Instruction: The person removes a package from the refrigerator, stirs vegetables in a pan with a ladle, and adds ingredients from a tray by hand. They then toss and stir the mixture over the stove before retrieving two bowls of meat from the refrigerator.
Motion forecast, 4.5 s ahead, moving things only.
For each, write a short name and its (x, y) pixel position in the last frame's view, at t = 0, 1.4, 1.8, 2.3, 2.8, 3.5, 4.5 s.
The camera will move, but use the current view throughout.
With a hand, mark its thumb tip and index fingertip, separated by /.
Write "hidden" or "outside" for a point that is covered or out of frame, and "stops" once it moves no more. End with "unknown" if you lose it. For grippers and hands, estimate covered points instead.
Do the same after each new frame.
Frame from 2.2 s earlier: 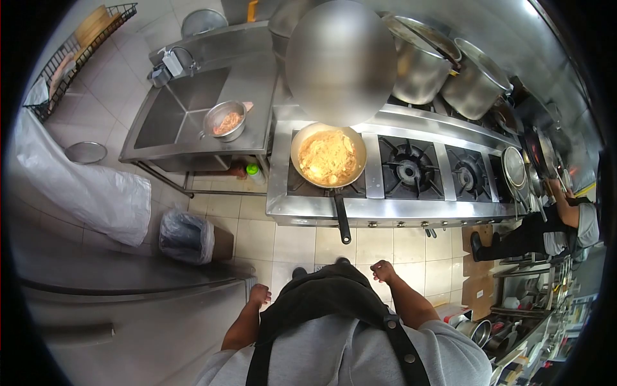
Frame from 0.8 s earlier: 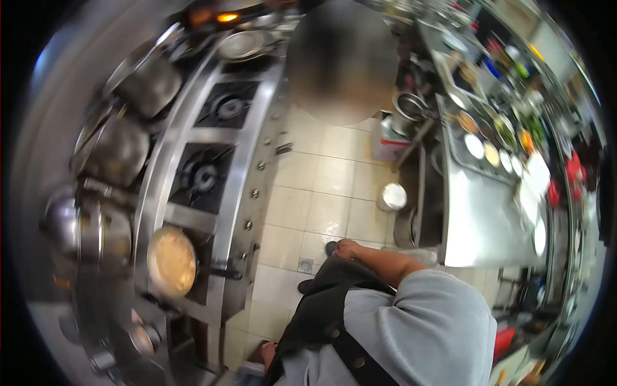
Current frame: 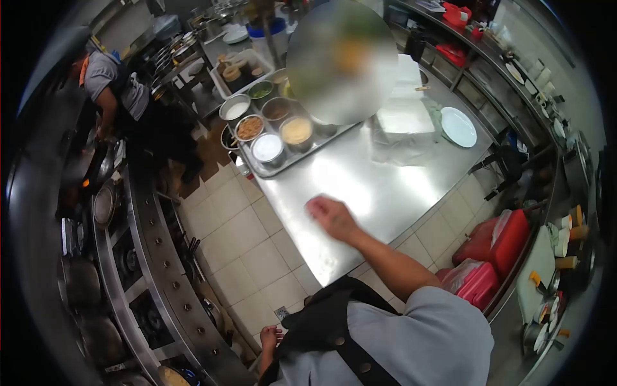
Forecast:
left hand: (273, 325)/(274, 324) (315, 378)/(316, 378) (314, 383)/(320, 382) outside outside outside outside
right hand: (312, 206)/(311, 206) (190, 381)/(186, 371) outside outside/(196, 384) (198, 385)/(202, 380) stops

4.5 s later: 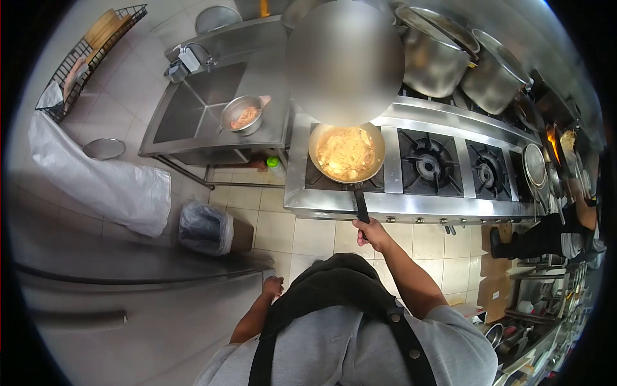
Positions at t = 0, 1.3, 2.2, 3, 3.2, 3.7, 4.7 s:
black-handled frying pan with food: (347, 152) (362, 138) (349, 149) (348, 151) (349, 150) (372, 159) (421, 250)
left hand: (283, 283)/(281, 283) (275, 285)/(277, 290) (275, 289)/(276, 293) (274, 288)/(275, 292) (274, 286)/(275, 290) (274, 286)/(275, 291) (285, 296)/(284, 300)
right hand: (354, 219)/(358, 222) (382, 228)/(386, 229) (351, 212)/(352, 212) (351, 212)/(352, 216) (351, 210)/(351, 213) (366, 224)/(369, 226) (392, 307)/(395, 308)

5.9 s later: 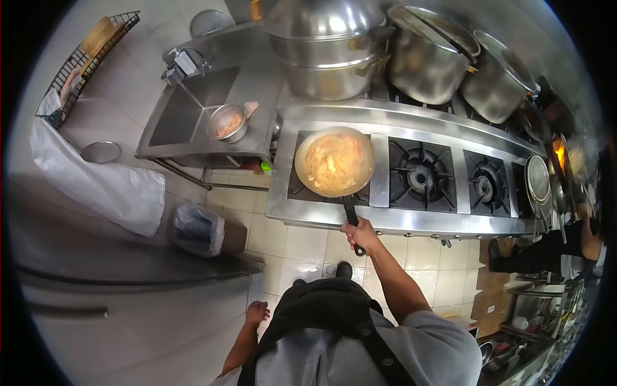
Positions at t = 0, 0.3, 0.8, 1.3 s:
black-handled frying pan with food: (335, 162) (333, 180) (330, 150) (329, 161)
left hand: (266, 300)/(266, 304) (262, 309)/(264, 314) (256, 312)/(258, 316) (260, 319)/(260, 321)
right hand: (343, 224)/(347, 225) (350, 247)/(355, 249) (344, 233)/(348, 234) (333, 224)/(338, 224)

